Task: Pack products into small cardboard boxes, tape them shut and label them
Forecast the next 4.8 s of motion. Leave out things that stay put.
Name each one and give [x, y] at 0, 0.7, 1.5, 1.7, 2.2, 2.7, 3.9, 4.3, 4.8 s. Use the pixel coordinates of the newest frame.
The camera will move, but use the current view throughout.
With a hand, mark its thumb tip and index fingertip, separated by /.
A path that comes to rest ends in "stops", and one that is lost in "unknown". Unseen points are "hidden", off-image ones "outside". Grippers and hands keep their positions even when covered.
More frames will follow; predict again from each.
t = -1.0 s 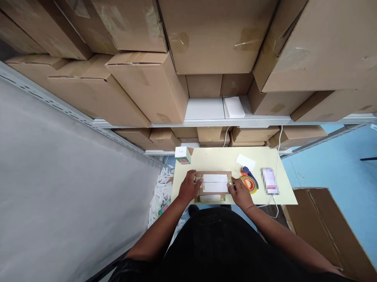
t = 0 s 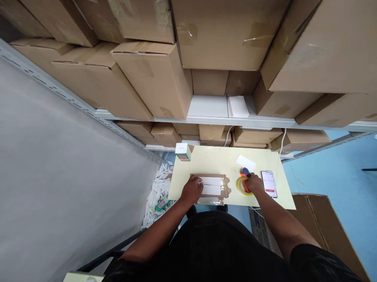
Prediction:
small brown cardboard box: [210, 188] [203, 192] [202, 193] [202, 193] [203, 193] [210, 192] [213, 187] stops
blue and orange tape dispenser: [246, 182] [211, 182] [205, 184] [205, 184] [205, 185] [206, 186] [219, 183] [253, 184] [248, 190]
left hand: [201, 184]/[203, 183] [197, 175]/[206, 183] [198, 182]/[201, 186] [196, 180]/[202, 185] [189, 182]/[191, 187] [196, 183]/[197, 187] [207, 194]/[205, 172] stops
right hand: [248, 181]/[250, 177] [222, 186]/[214, 173] [217, 188]/[208, 175] [217, 188]/[207, 176] [221, 186]/[207, 177] [220, 188]/[210, 178] [230, 190]/[220, 175] [265, 190]/[253, 176] [247, 190]/[239, 180]

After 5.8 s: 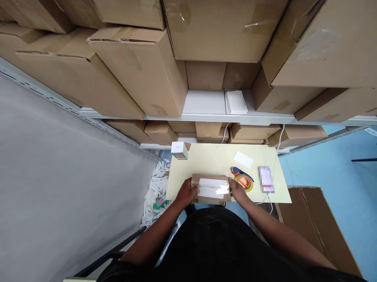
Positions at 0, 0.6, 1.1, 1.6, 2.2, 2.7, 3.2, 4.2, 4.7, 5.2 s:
small brown cardboard box: [211, 189] [208, 185] [208, 182] [210, 188] [212, 190] [219, 225] outside hidden hidden hidden
left hand: [195, 186]/[194, 177] [189, 175]/[194, 178] [190, 181]/[191, 185] [197, 193]/[192, 178] [196, 185]/[194, 179] [194, 216]/[191, 208] outside outside unknown

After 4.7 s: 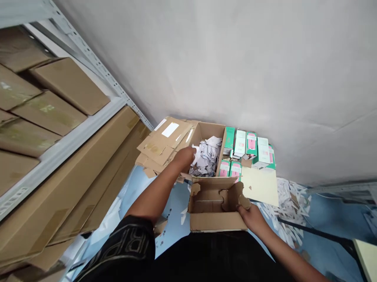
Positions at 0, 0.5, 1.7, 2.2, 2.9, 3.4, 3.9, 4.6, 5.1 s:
small brown cardboard box: [217, 204] [197, 220] hidden outside hidden hidden hidden outside outside
wad of white paper scraps: [195, 152] [206, 209] outside outside outside hidden hidden hidden hidden
left hand: [193, 158]/[196, 155] [195, 211]/[213, 211] outside outside outside outside outside outside outside
right hand: [238, 205]/[234, 205] [231, 222]/[230, 222] outside outside outside outside outside outside outside

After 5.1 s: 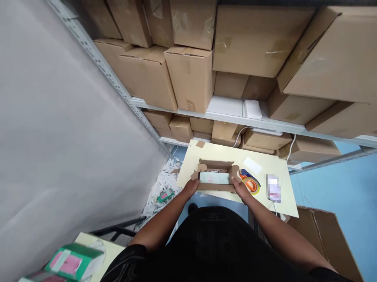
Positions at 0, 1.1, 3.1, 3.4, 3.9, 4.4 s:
small brown cardboard box: [215, 177] outside hidden hidden hidden hidden
green and white product carton: [214, 178] outside outside outside outside outside
left hand: [200, 180]/[200, 180] outside outside outside outside outside
right hand: [230, 178]/[230, 182] [170, 277]/[172, 261] outside outside outside outside

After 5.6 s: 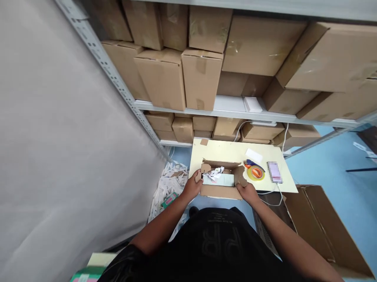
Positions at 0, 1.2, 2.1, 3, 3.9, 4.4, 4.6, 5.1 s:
small brown cardboard box: [220, 180] [224, 162] [224, 164] [226, 163] [224, 162] [226, 161] [225, 162] [224, 164]
blue and orange tape dispenser: [254, 171] [254, 171] [254, 171] [253, 170] [230, 159] [236, 157] [232, 157] [224, 157]
green and white product carton: [219, 179] [224, 164] hidden hidden hidden hidden hidden hidden
wad of white paper scraps: [215, 173] [224, 161] hidden hidden hidden hidden hidden hidden
left hand: [202, 179]/[201, 169] [213, 157]/[206, 149] [214, 159]/[213, 160] [221, 162]/[222, 163] [222, 157]/[221, 163] [215, 156]/[214, 160] [211, 155]/[211, 160] [209, 161]/[210, 164]
right hand: [237, 183]/[237, 186] [240, 169]/[237, 162] [236, 164]/[240, 160] [255, 168]/[255, 167] [238, 162]/[231, 151] [244, 159]/[236, 150] [242, 159]/[234, 150] [233, 158]/[226, 152]

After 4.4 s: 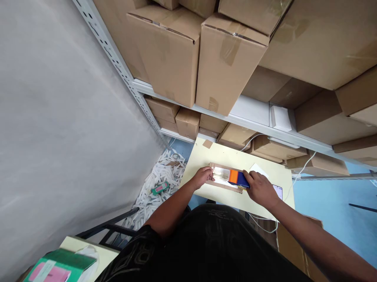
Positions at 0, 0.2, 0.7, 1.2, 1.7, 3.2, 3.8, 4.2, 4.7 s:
blue and orange tape dispenser: [239, 179] [234, 177] [224, 175] [224, 172] [228, 175] [248, 192] [255, 191] [248, 192] [250, 190]
left hand: [215, 171]/[212, 174] [210, 168]/[209, 173] [206, 170]/[207, 173] [218, 188]/[219, 164] [219, 188]/[218, 164] [209, 188]/[205, 170] [210, 178]/[208, 175] [212, 171]/[209, 175] [231, 188]/[227, 194]
right hand: [248, 184]/[241, 170] [244, 182]/[238, 169] [235, 178]/[228, 169] [232, 175]/[227, 166] [236, 177]/[230, 168] [251, 193]/[251, 191] [240, 183]/[240, 182] [248, 182]/[249, 179] [255, 193]/[256, 187]

